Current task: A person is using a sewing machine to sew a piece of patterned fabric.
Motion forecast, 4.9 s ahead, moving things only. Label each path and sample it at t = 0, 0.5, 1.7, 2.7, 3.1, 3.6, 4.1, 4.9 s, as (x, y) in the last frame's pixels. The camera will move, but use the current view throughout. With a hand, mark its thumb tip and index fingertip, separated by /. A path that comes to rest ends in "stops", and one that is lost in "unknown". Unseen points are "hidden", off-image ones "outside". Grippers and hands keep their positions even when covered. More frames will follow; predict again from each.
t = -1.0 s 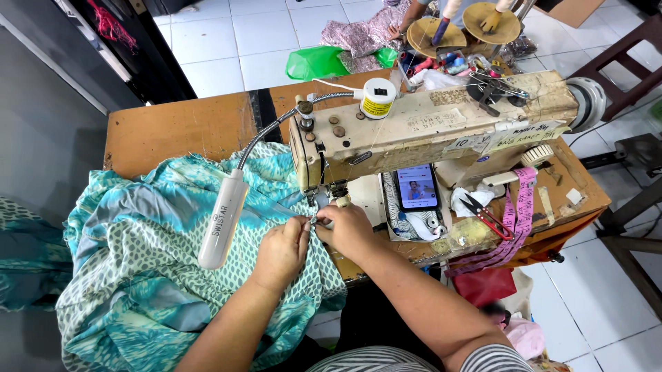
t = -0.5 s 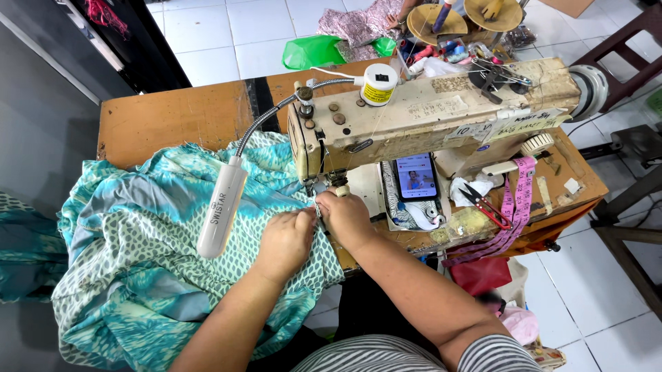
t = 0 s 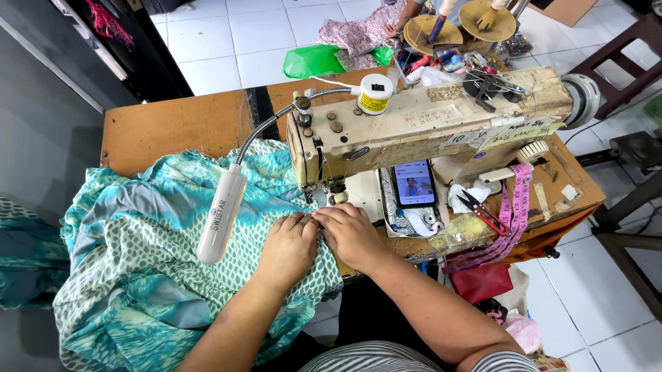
left hand: (317, 234)/(315, 223) (320, 235)/(309, 216) (319, 237)/(309, 215) (318, 237)/(309, 214) (318, 237)/(309, 213) (318, 237)/(309, 214) (318, 237)/(309, 214) (315, 234)/(306, 209)
right hand: (325, 229)/(314, 217) (325, 228)/(316, 217) (325, 228)/(316, 217) (324, 228)/(315, 217) (325, 228)/(315, 216) (324, 228)/(315, 216) (323, 228)/(315, 216) (325, 192)/(328, 188)

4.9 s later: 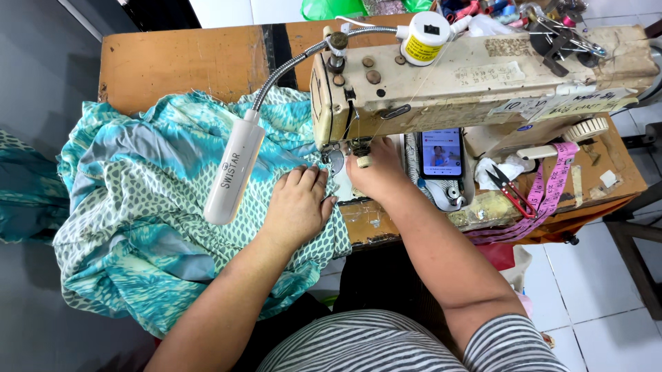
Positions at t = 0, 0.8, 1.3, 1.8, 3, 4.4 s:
right hand: (348, 154)/(351, 149) (341, 152)/(349, 151) (332, 147)/(340, 151) (333, 144)/(333, 147) (334, 162)/(335, 160) (334, 156)/(337, 152)

